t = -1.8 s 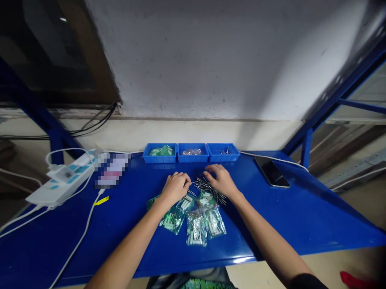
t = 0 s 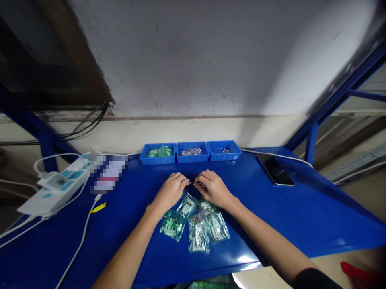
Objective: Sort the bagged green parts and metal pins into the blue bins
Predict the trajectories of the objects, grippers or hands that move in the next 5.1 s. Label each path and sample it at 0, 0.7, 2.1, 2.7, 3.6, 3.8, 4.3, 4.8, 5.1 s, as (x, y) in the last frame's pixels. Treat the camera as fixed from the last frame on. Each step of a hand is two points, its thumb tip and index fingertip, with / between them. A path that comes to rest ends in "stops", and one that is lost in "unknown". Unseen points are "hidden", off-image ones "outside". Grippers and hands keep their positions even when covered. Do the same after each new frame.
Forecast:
metal pin: (192, 183) (211, 160) hidden hidden hidden hidden hidden hidden hidden
metal pin: hidden hidden (192, 180) (220, 147) hidden hidden hidden hidden hidden
metal pin: hidden hidden hidden hidden (193, 183) (194, 184) (224, 146) hidden hidden
left hand: (187, 180)/(187, 186) (193, 191)/(195, 189) (185, 178)/(188, 181) (195, 187)/(197, 191) (187, 174)/(186, 185) (188, 175)/(187, 185) (191, 177)/(195, 176) (194, 177)/(196, 180) (192, 173)/(194, 177)
right hand: (196, 184)/(195, 184) (214, 161)/(212, 162) (197, 181)/(196, 183) (220, 153)/(224, 149) (198, 186)/(198, 187) (199, 186)/(198, 187) (228, 151)/(226, 151) (207, 177)/(206, 175) (202, 179)/(201, 179)

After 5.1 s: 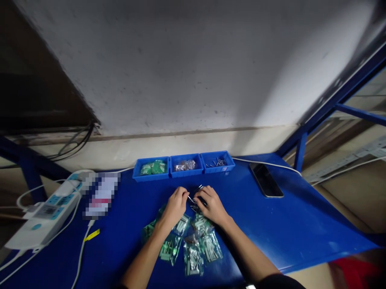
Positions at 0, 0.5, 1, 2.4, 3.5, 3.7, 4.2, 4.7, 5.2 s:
metal pin: (191, 199) (194, 193) (217, 160) hidden hidden hidden hidden hidden hidden
left hand: (186, 192)/(188, 195) (191, 193)/(191, 191) (193, 198)/(193, 198) (190, 194)/(192, 196) (191, 197)/(192, 199) (189, 196)/(191, 194) (189, 196)/(191, 202) (186, 199)/(188, 203) (190, 198)/(191, 198)
right hand: (196, 199)/(195, 199) (199, 196)/(198, 199) (220, 169)/(221, 167) (196, 201)/(195, 208) (196, 201)/(195, 198) (194, 199)/(193, 200) (201, 195)/(200, 198) (211, 182)/(212, 176) (198, 196)/(197, 198)

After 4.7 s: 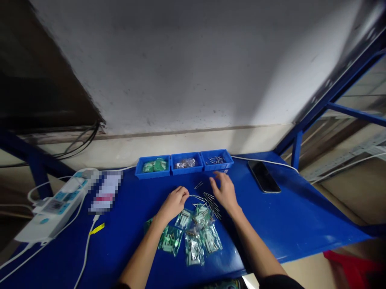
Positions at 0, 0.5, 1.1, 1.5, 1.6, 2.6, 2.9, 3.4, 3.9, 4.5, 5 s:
metal pin: (193, 196) (193, 192) (223, 166) hidden hidden hidden hidden hidden hidden hidden hidden
metal pin: hidden hidden hidden (193, 193) (191, 192) (222, 154) hidden hidden hidden hidden hidden
metal pin: hidden hidden hidden hidden hidden hidden hidden (194, 195) (195, 193) (194, 195) (201, 185)
left hand: (187, 194)/(189, 198) (190, 193)/(191, 193) (194, 204)/(195, 204) (187, 192)/(188, 196) (186, 190)/(187, 196) (194, 206)/(195, 207) (189, 203)/(192, 205) (190, 194)/(193, 192) (191, 194)/(193, 196) (188, 193)/(188, 201) (192, 195)/(195, 195)
right hand: (211, 177)/(212, 172) (198, 191)/(197, 193) (223, 170)/(220, 172) (201, 188)/(200, 180) (196, 195)/(194, 193) (226, 163)/(226, 161) (209, 182)/(208, 180) (199, 195)/(198, 196) (199, 196)/(198, 198) (196, 198)/(195, 198) (208, 190)/(206, 190)

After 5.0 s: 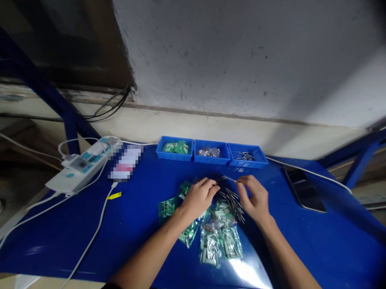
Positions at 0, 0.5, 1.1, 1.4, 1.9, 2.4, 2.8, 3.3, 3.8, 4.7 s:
metal pin: (230, 179) (246, 161) hidden hidden hidden hidden hidden hidden hidden hidden
metal pin: hidden hidden (214, 186) (217, 185) (213, 185) (276, 162) hidden hidden hidden hidden
metal pin: hidden hidden hidden hidden hidden hidden (211, 196) (214, 187) (216, 186) hidden
left hand: (216, 187)/(218, 188) (216, 197)/(219, 197) (209, 187)/(213, 185) (213, 185)/(215, 182) (208, 179)/(208, 186) (205, 190)/(212, 190) (206, 191)/(208, 195) (211, 185)/(213, 183) (211, 184)/(214, 187) (212, 185)/(214, 189)
right hand: (239, 186)/(236, 187) (248, 164)/(249, 160) (218, 189)/(215, 185) (221, 185)/(220, 189) (218, 189)/(216, 188) (268, 167)/(270, 165) (224, 188)/(222, 182) (219, 189)/(216, 189) (222, 189)/(218, 189) (218, 190)/(215, 183)

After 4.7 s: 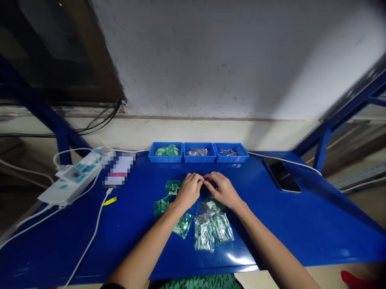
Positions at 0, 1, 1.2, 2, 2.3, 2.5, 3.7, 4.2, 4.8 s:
metal pin: hidden hidden hidden hidden hidden hidden hidden (205, 177) (278, 166)
left hand: (202, 180)/(204, 184) (205, 180)/(206, 184) (202, 178)/(204, 182) (209, 178)/(209, 179) (202, 179)/(204, 181) (203, 180)/(205, 179) (202, 182)/(204, 183) (200, 177)/(202, 180) (209, 185)/(210, 189)
right hand: (207, 182)/(204, 178) (209, 180)/(208, 185) (208, 180)/(207, 183) (220, 174)/(218, 172) (210, 182)/(208, 179) (211, 179)/(210, 182) (210, 178)/(208, 177) (209, 179)/(207, 180) (275, 173)/(263, 167)

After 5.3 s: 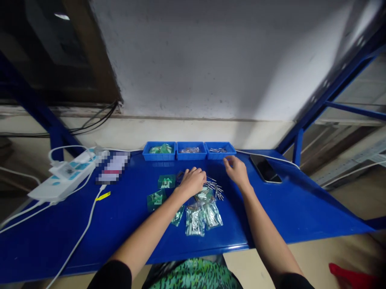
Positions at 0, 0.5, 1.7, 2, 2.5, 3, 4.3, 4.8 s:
metal pin: hidden hidden (199, 173) (200, 170) (217, 162) hidden hidden hidden
left hand: (203, 179)/(204, 183) (198, 183)/(200, 182) (195, 172)/(196, 174) (194, 171)/(196, 175) (193, 187)/(193, 189) (192, 173)/(194, 174) (191, 172)/(193, 171) (194, 171)/(194, 167)
right hand: (223, 158)/(223, 158) (201, 179)/(197, 177) (201, 172)/(202, 177) (206, 171)/(206, 173) (216, 160)/(217, 158) (198, 176)/(196, 175) (197, 176)/(194, 171) (200, 172)/(198, 174)

